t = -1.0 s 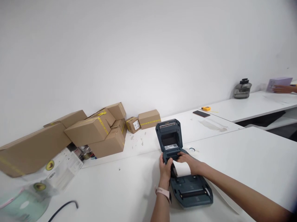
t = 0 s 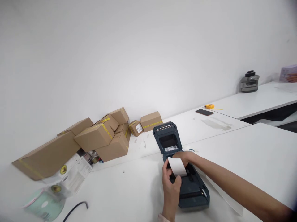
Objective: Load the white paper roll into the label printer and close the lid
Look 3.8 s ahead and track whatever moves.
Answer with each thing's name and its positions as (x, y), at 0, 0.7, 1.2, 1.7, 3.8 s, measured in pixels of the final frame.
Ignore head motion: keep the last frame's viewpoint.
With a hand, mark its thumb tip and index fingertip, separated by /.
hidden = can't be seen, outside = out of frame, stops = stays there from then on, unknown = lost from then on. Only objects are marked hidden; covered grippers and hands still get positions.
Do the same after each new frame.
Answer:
left hand: (179, 176)/(170, 161) (193, 195)/(196, 198) unknown
right hand: (173, 167)/(171, 164) (182, 175)/(180, 172) (167, 117)/(164, 120) (197, 177)/(192, 162) (190, 189)/(182, 178)

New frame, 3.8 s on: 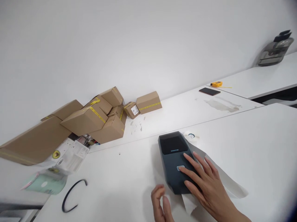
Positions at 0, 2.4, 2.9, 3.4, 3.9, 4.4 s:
small white paper roll: hidden (178, 158) (216, 145) (204, 151) stops
left hand: (162, 193)/(163, 186) (161, 148)/(156, 140) stops
right hand: (185, 179)/(178, 167) (175, 154)/(176, 158) (214, 147)/(199, 142) (205, 151)/(202, 146) (195, 144)/(186, 130) unknown

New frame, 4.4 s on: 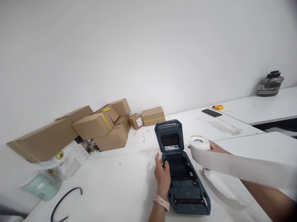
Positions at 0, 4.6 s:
left hand: (165, 161)/(159, 154) (169, 204)/(161, 195)

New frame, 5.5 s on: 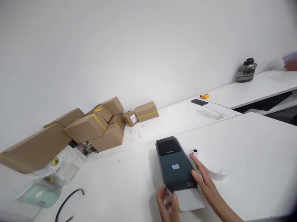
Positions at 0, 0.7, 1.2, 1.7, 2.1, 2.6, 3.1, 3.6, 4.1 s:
dark teal label printer with hinged lid: (175, 164) (175, 164) (175, 164) (175, 162) (172, 156) (174, 158) stops
large white label roll: hidden hidden hidden hidden (171, 155) (171, 155) (172, 154) (175, 156) (189, 134)
left hand: (173, 190)/(166, 187) (182, 194)/(189, 204) (166, 182)/(158, 174) (161, 179)/(155, 171) (153, 149)/(151, 145) (159, 150)/(158, 147) (159, 150)/(153, 144) stops
right hand: (192, 168)/(189, 155) (184, 175)/(177, 167) (183, 175)/(177, 165) (196, 173)/(190, 157) (166, 129)/(163, 119) (167, 135)/(163, 130) (168, 163)/(163, 151) (179, 165)/(165, 152) (191, 132)/(185, 125)

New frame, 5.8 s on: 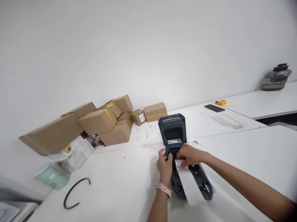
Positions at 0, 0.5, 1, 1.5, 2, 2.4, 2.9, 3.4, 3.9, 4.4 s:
left hand: (169, 154)/(165, 149) (171, 154)/(167, 149) (172, 162)/(170, 150) (194, 197)/(202, 204) (195, 206)/(204, 209) (193, 207)/(202, 209) (194, 207)/(196, 202) (183, 194)/(187, 183) (198, 205)/(201, 208) (193, 214)/(183, 196)
right hand: (182, 167)/(183, 164) (178, 161)/(177, 160) unknown

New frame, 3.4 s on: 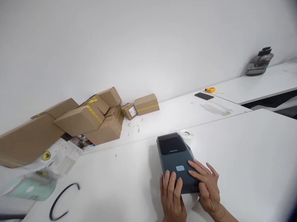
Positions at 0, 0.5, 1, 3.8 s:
left hand: (176, 193)/(180, 180) (191, 202)/(195, 204) (187, 214)/(176, 196) (161, 148)/(155, 141)
right hand: (200, 182)/(188, 173) (207, 188)/(191, 173) (188, 180)/(179, 169) (205, 152)/(200, 144)

